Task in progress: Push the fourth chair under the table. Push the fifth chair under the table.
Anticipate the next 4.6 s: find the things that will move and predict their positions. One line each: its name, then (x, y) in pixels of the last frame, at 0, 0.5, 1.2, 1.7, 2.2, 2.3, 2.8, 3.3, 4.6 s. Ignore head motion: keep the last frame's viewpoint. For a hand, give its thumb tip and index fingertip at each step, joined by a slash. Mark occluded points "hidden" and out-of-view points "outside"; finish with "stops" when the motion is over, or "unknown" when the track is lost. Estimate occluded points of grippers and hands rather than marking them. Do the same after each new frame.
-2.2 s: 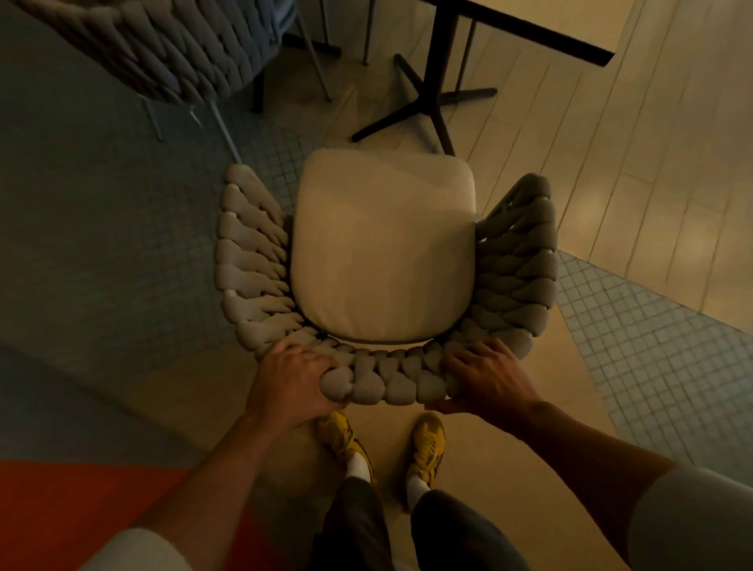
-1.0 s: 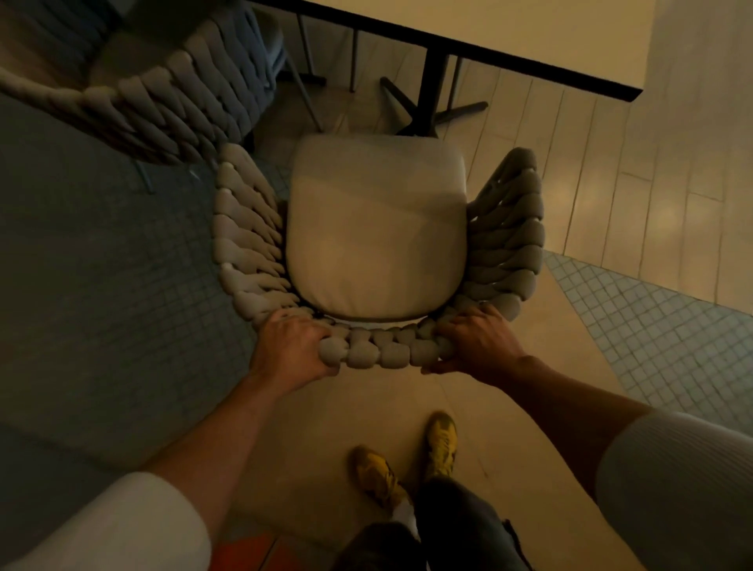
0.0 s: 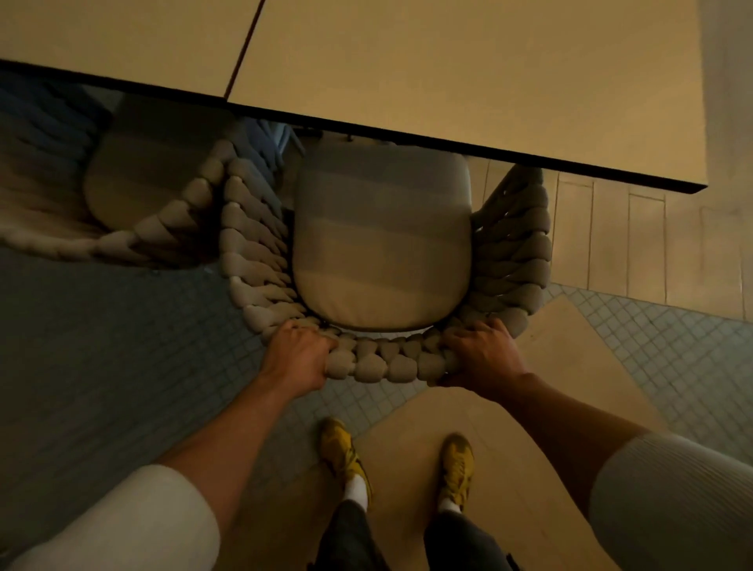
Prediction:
left hand: (323, 370)/(333, 349) (307, 374)/(316, 360) (298, 343)/(316, 323) (296, 352)/(318, 332) (302, 368)/(325, 326) (288, 368)/(307, 308) (67, 454)/(27, 350) outside outside
right hand: (429, 382)/(436, 341) (422, 390)/(432, 346) (402, 369)/(416, 337) (405, 378)/(415, 348) (399, 391)/(412, 346) (401, 370)/(414, 328) (248, 389)/(268, 329) (44, 363)/(89, 291) (14, 191)/(83, 241)

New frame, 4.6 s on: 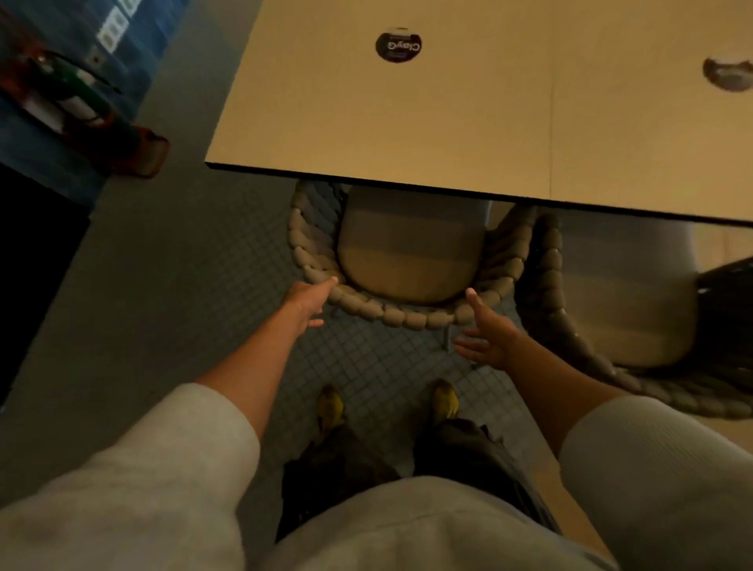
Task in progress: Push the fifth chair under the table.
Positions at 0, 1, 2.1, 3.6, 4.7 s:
grey woven armchair: (409, 253) (403, 259) (370, 272) (374, 276) (368, 268)
left hand: (338, 278)/(327, 288) (321, 270)/(306, 266) (287, 301)/(274, 291) (294, 300)/(281, 298) (304, 284)/(266, 288)
right hand: (464, 290)/(473, 318) (462, 302)/(494, 317) (422, 320)/(451, 320) (423, 322)/(454, 324) (415, 302)/(468, 335)

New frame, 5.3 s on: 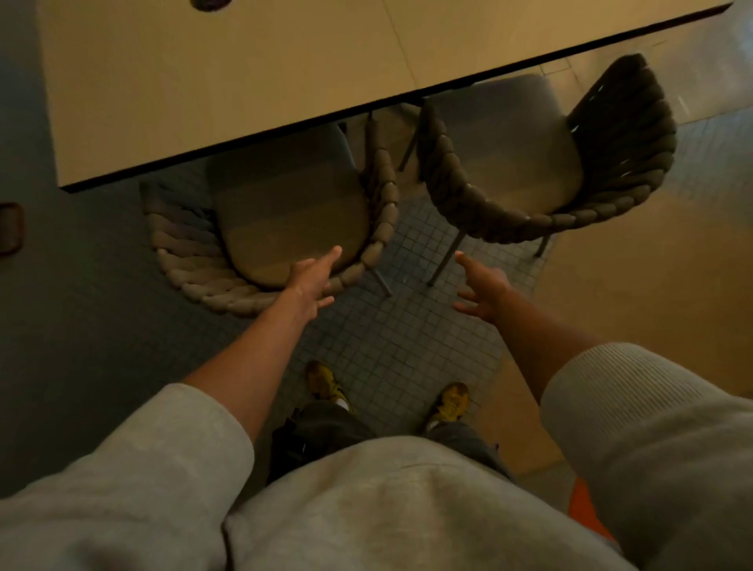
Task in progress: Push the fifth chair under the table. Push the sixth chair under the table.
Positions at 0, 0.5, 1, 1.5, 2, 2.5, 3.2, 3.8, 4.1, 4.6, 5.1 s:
grey woven armchair: (529, 159) (529, 159) (529, 159) (529, 159) (530, 159) (531, 170) (534, 189) (524, 168) (527, 169) (526, 165) (530, 162)
left hand: (340, 248)/(329, 261) (469, 249)/(445, 264) (540, 168)/(504, 192) (530, 178)/(492, 211) (518, 180)/(483, 215) (505, 211)/(481, 216) (505, 238)/(485, 241) (491, 212)/(468, 220) (492, 215)/(471, 220) (489, 210)/(469, 216) (497, 209)/(473, 215)
right hand: (454, 259)/(472, 272) (598, 253)/(597, 271) (672, 166)/(662, 191) (662, 137)/(687, 157) (646, 137)/(676, 147) (638, 164)/(663, 153) (645, 186)/(664, 171) (634, 162)/(650, 150) stops

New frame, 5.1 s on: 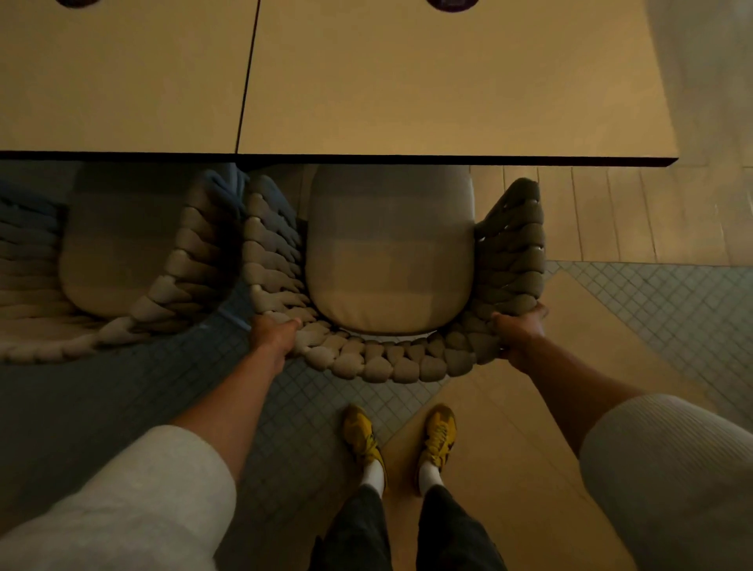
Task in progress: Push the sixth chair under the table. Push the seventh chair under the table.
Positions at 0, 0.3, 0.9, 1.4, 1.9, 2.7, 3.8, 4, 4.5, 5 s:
left hand: (303, 320)/(279, 316) (303, 320)/(275, 316) (350, 304)/(302, 262) (511, 284)/(479, 237) outside/(701, 231) outside/(741, 1) outside outside outside outside
right hand: (488, 316)/(528, 308) (489, 317)/(529, 304) (465, 305)/(511, 292) (589, 311)/(618, 269) outside outside outside outside outside outside

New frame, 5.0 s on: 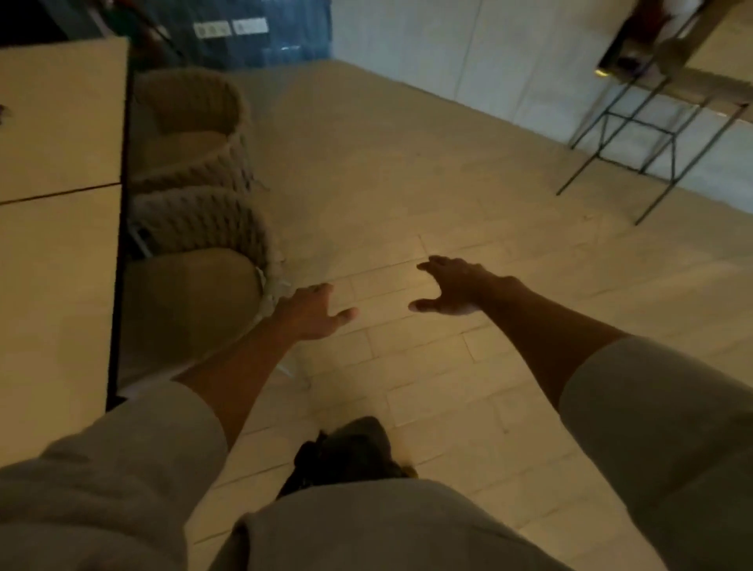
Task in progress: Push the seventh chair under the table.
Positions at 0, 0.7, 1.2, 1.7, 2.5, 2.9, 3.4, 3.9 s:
grey woven armchair: (198, 288) (198, 288) (198, 288) (198, 288) (212, 281) (222, 285) (220, 290) (221, 293)
left hand: (357, 310)/(328, 286) (330, 220)/(299, 231) (285, 201)/(259, 232) (253, 253)/(263, 287) (220, 322)/(235, 344) (249, 326)/(252, 347) (252, 320)/(245, 350) (251, 320)/(246, 346)
right hand: (411, 307)/(419, 261) (367, 192)/(363, 167) (310, 166)/(293, 150) (258, 177)/(248, 172) (227, 205)/(221, 191) (240, 204)/(232, 193) stops

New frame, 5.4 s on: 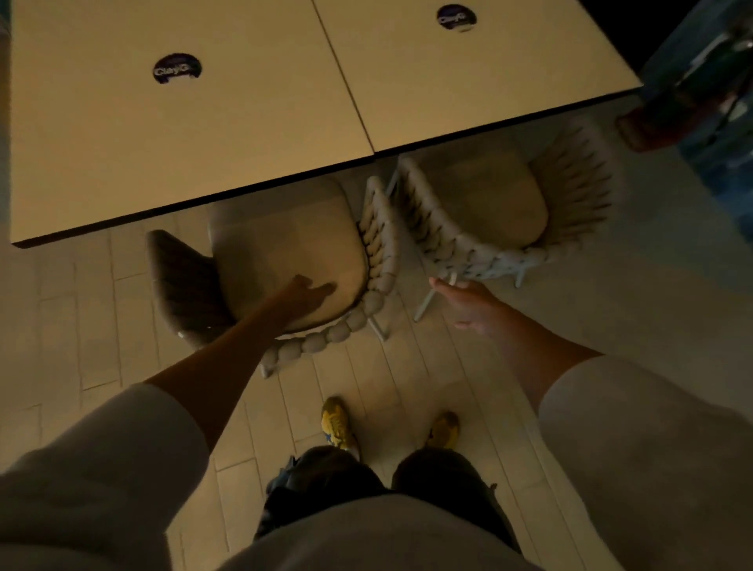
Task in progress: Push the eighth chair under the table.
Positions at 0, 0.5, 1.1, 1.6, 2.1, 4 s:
grey woven armchair: (500, 202) (500, 202) (500, 202) (500, 202) (500, 202) (490, 219)
left hand: (333, 280)/(307, 285) (502, 236)/(456, 251) (527, 210)/(483, 226) (486, 201)/(441, 222) (482, 227)/(452, 240) (449, 238)/(424, 258)
right hand: (427, 276)/(450, 285) (591, 254)/(605, 270) (645, 203)/(650, 220) (619, 168)/(627, 179) (601, 181)/(618, 177) (595, 202)/(611, 188)

